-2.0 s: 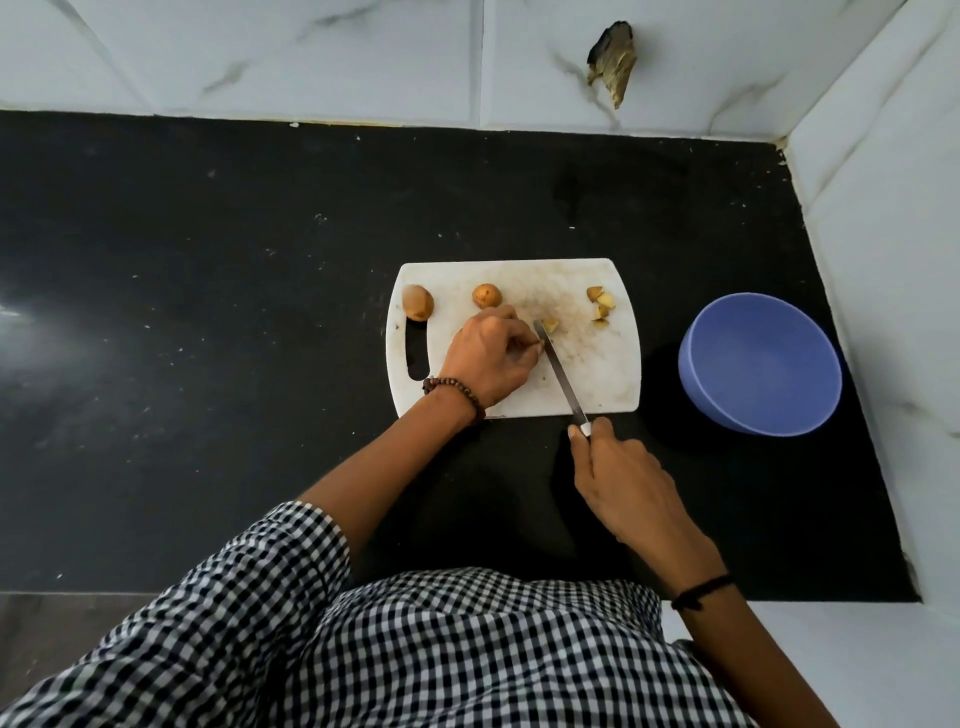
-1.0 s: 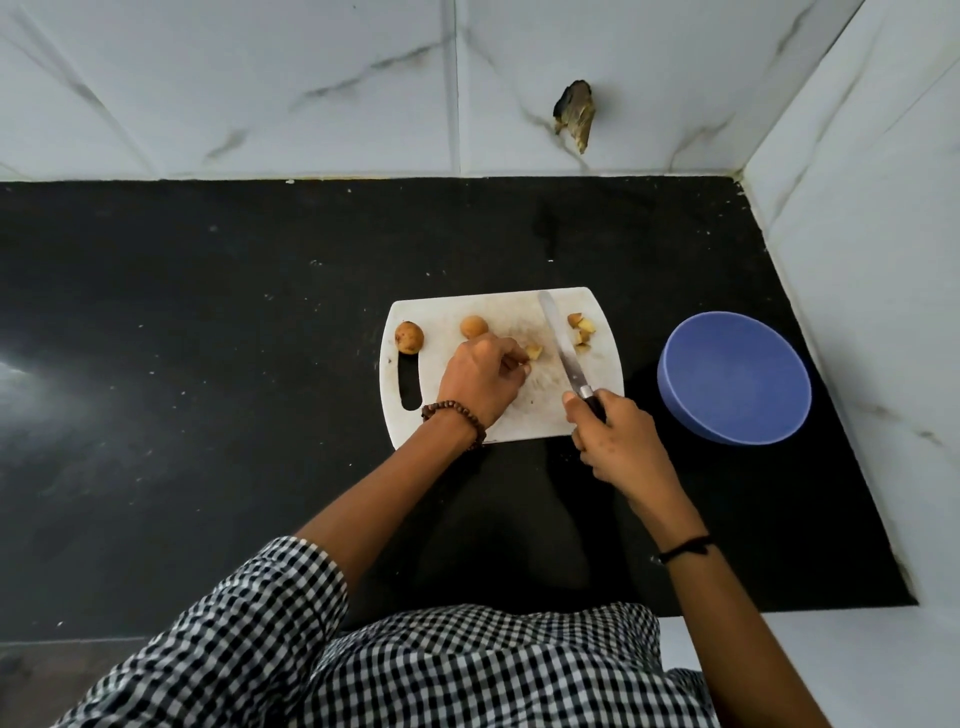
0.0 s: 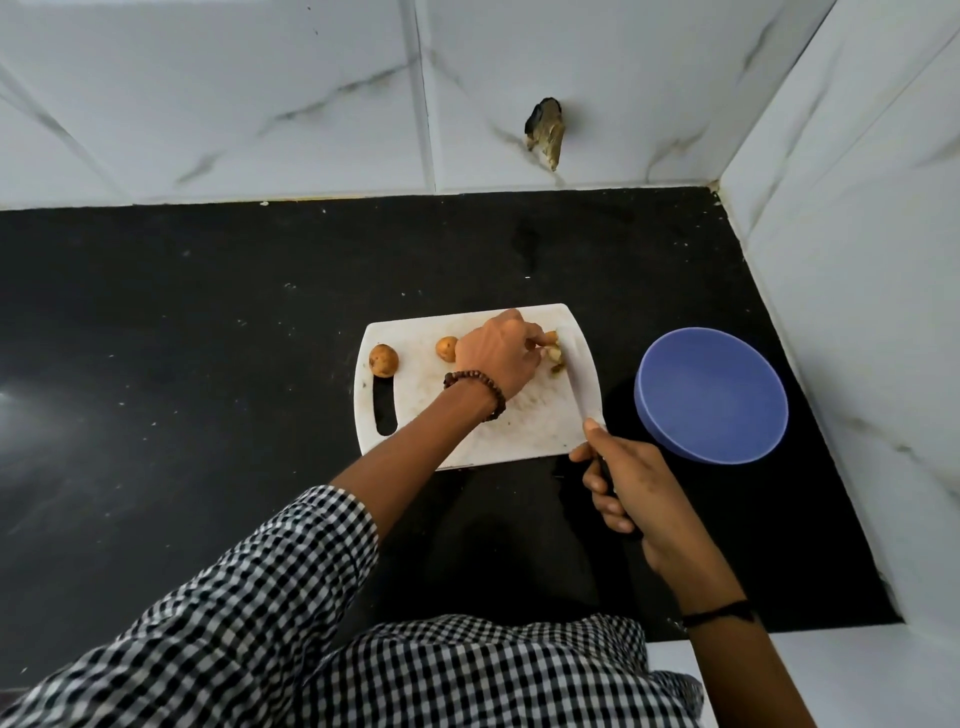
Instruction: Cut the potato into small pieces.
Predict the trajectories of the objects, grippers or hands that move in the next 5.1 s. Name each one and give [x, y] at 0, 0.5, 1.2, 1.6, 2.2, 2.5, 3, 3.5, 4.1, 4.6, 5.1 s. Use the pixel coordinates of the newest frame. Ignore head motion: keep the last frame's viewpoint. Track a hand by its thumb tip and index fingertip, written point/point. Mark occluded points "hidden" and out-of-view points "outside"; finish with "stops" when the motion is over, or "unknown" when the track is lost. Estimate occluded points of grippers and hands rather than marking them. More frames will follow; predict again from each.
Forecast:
black-handled kitchen knife: [588, 411] [570, 391] [524, 397] [521, 396] [514, 397] [507, 385] [534, 430] [561, 428] [541, 418] [523, 412] [510, 411]
small potato chunk: [540, 347] [508, 369] [485, 370] [497, 369] [496, 366] [493, 371] [492, 367] [494, 369] [495, 372] [490, 370] [484, 372]
left hand: [544, 342]/[545, 333] [512, 373]/[507, 363] [489, 377]/[485, 361] [494, 374]/[495, 359] [487, 368]/[496, 358] [482, 371]/[492, 361] [488, 372]/[488, 361] [490, 376]/[485, 360] [499, 375]/[490, 364] [485, 380]/[483, 364] [479, 375]/[484, 364]
right hand: [586, 424]/[568, 462] [564, 405]/[550, 442] [521, 411]/[523, 447] [521, 412]/[524, 441] [508, 414]/[520, 438] [498, 397]/[513, 417] [532, 445]/[543, 472] [562, 448]/[562, 484] [538, 432]/[543, 473] [519, 427]/[525, 467] [503, 428]/[516, 456]

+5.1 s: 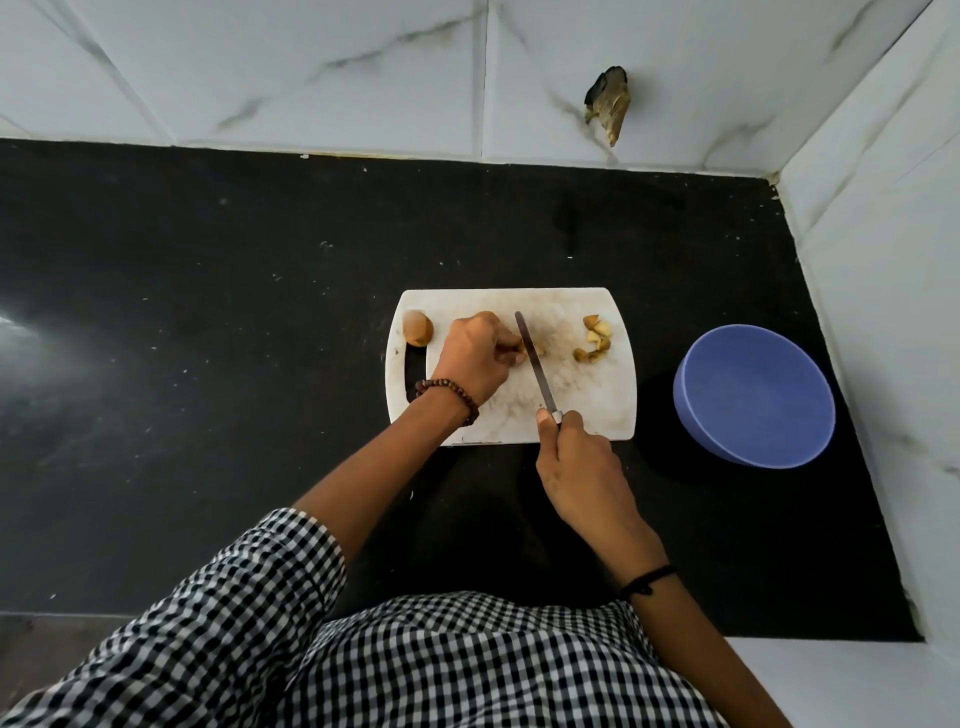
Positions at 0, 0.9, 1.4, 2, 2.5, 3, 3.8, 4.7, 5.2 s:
black-handled kitchen knife: [546, 393] [570, 427] [550, 401] [569, 398] [589, 396] [541, 383] [534, 380] [526, 366] [533, 393]
small brown potato: [485, 317] [485, 317] [486, 320] [486, 324] [499, 331] [512, 353] stops
small potato chunk: [521, 351] [517, 345] [546, 362] [574, 351] [574, 351] [574, 351] [574, 351] hidden hidden
left hand: [514, 353]/[521, 342] [517, 356]/[515, 337] [508, 368]/[500, 326] [489, 340]/[490, 301] [497, 339]/[498, 311] [509, 367]/[506, 337] [510, 354]/[512, 344] [503, 353]/[505, 345] [494, 353]/[504, 345]
right hand: [538, 410]/[546, 438] [570, 445]/[573, 481] [545, 418]/[552, 453] [565, 414]/[569, 446] [585, 414]/[582, 445] [540, 403]/[539, 437] [529, 398]/[534, 426] [518, 376]/[532, 402] [531, 413]/[545, 433]

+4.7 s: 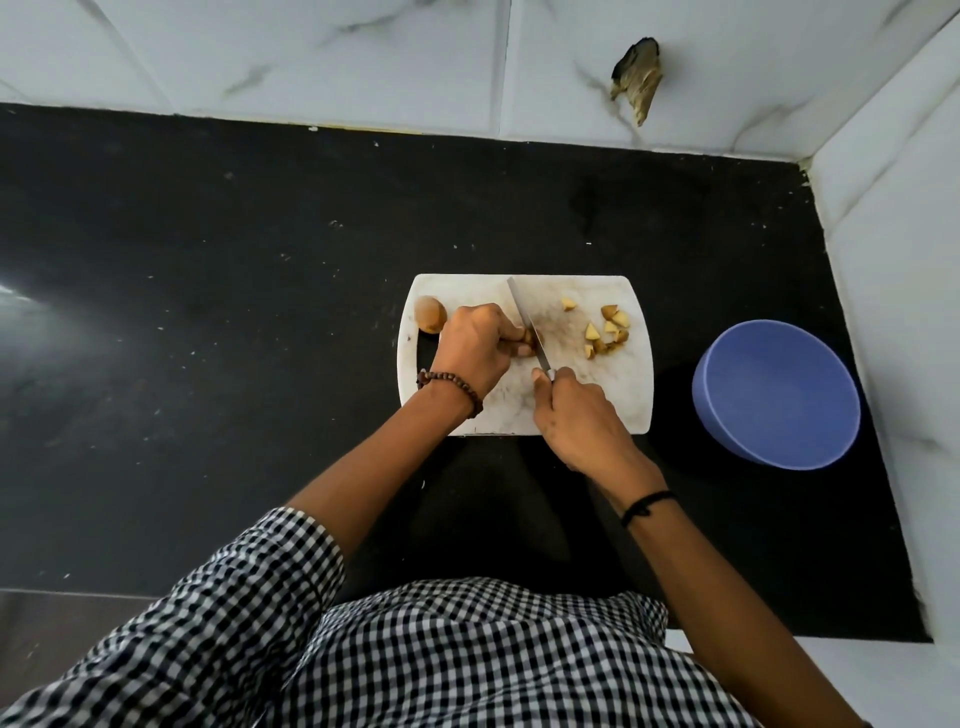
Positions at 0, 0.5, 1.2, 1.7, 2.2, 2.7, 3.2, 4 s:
black-handled kitchen knife: [542, 357] [548, 385] [597, 423] [571, 301] [518, 249] [580, 294] [575, 356] [567, 363]
potato half with pale cut face: hidden hidden hidden [534, 344] [505, 297] stops
left hand: [518, 343]/[520, 335] [508, 342]/[520, 335] [535, 356]/[522, 330] [509, 350]/[506, 324] [517, 357]/[505, 337] [551, 352]/[537, 343] [540, 348]/[537, 335] [539, 347]/[543, 340]
right hand: [534, 368]/[546, 394] [546, 406]/[559, 426] [593, 442]/[604, 490] [533, 361]/[568, 338] [504, 298]/[523, 278] [555, 333]/[569, 348] [572, 380]/[573, 408] [564, 378]/[564, 405]

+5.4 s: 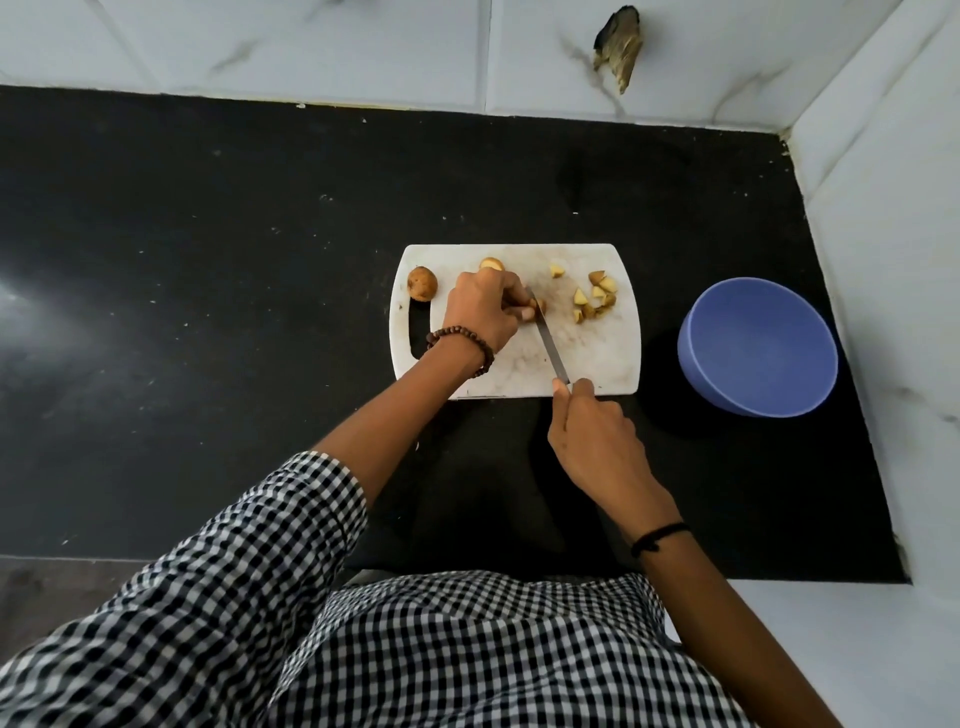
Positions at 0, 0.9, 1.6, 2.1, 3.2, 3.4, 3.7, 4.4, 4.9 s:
black-handled kitchen knife: [558, 366] [605, 376] [591, 366] [580, 368] [595, 414] [603, 422] [623, 405] [618, 288] [613, 281]
small brown potato: [533, 305] [525, 318] [565, 339] [559, 340] [567, 336] [566, 337] [568, 337] [597, 321] [591, 312]
left hand: [526, 311]/[526, 304] [527, 323]/[520, 315] [561, 346]/[562, 335] [554, 344]/[557, 336] [553, 343]/[553, 336] [556, 339]/[553, 335] [561, 339]/[558, 331] [584, 321]/[589, 310] [559, 308]/[559, 283]
right hand: [554, 383]/[565, 406] [609, 393]/[601, 438] [591, 380]/[579, 416] [575, 384]/[577, 408] [590, 430]/[596, 459] [602, 444]/[607, 475] [623, 423]/[627, 474] [592, 337]/[613, 313] [597, 326]/[616, 302]

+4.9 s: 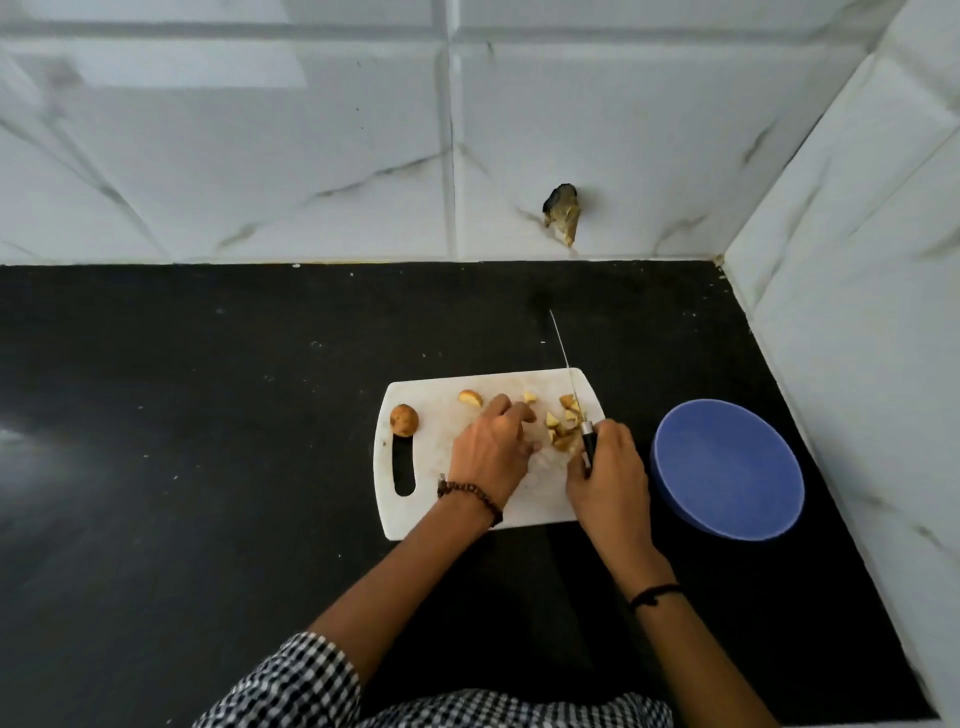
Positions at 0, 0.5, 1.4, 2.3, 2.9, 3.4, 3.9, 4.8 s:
black-handled kitchen knife: [581, 408] [561, 415] [514, 430] [524, 451] [540, 443] [524, 440] [518, 440] [529, 487]
left hand: [533, 438]/[531, 414] [517, 438]/[516, 428] [502, 436]/[508, 425] [501, 437]/[505, 425] [483, 426]/[495, 403] [500, 425]/[501, 410] [498, 421]/[500, 416] [495, 423]/[493, 415]
right hand: [571, 452]/[587, 427] [542, 448]/[563, 420] [511, 435]/[509, 449] [522, 466]/[531, 479] [539, 461]/[545, 465] [526, 456]/[531, 472] [517, 456]/[520, 479] [522, 506]/[539, 522]

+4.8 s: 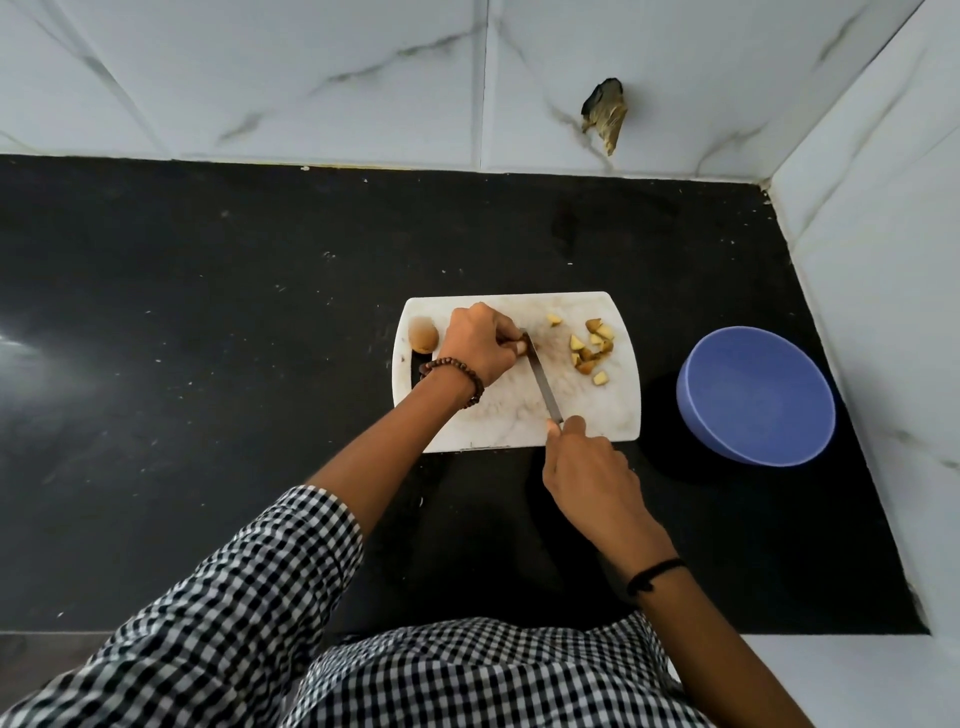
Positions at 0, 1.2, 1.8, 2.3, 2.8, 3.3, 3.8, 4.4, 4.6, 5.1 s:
black-handled kitchen knife: [552, 407] [539, 395] [535, 394] [565, 427] [592, 398] [605, 401] [588, 379] [586, 353] [577, 352] [569, 357]
potato wedge: [523, 344] [512, 372] [510, 370] [510, 369] [507, 368] [516, 365] [525, 356] [558, 343] hidden hidden
left hand: [519, 342]/[517, 335] [511, 371]/[509, 361] [507, 372]/[506, 367] [509, 372]/[506, 364] [505, 372]/[506, 357] [517, 363]/[511, 331] [527, 359]/[527, 342] [547, 348]/[552, 333] [506, 328]/[514, 313] [491, 319]/[497, 303]
right hand: [545, 424]/[560, 441] [537, 404]/[549, 432] [539, 411]/[554, 428] [569, 445]/[583, 463] [594, 410]/[603, 455] [613, 417]/[605, 462] [593, 395]/[585, 435] [588, 372]/[582, 407] [576, 366]/[573, 398] [567, 369]/[564, 394]

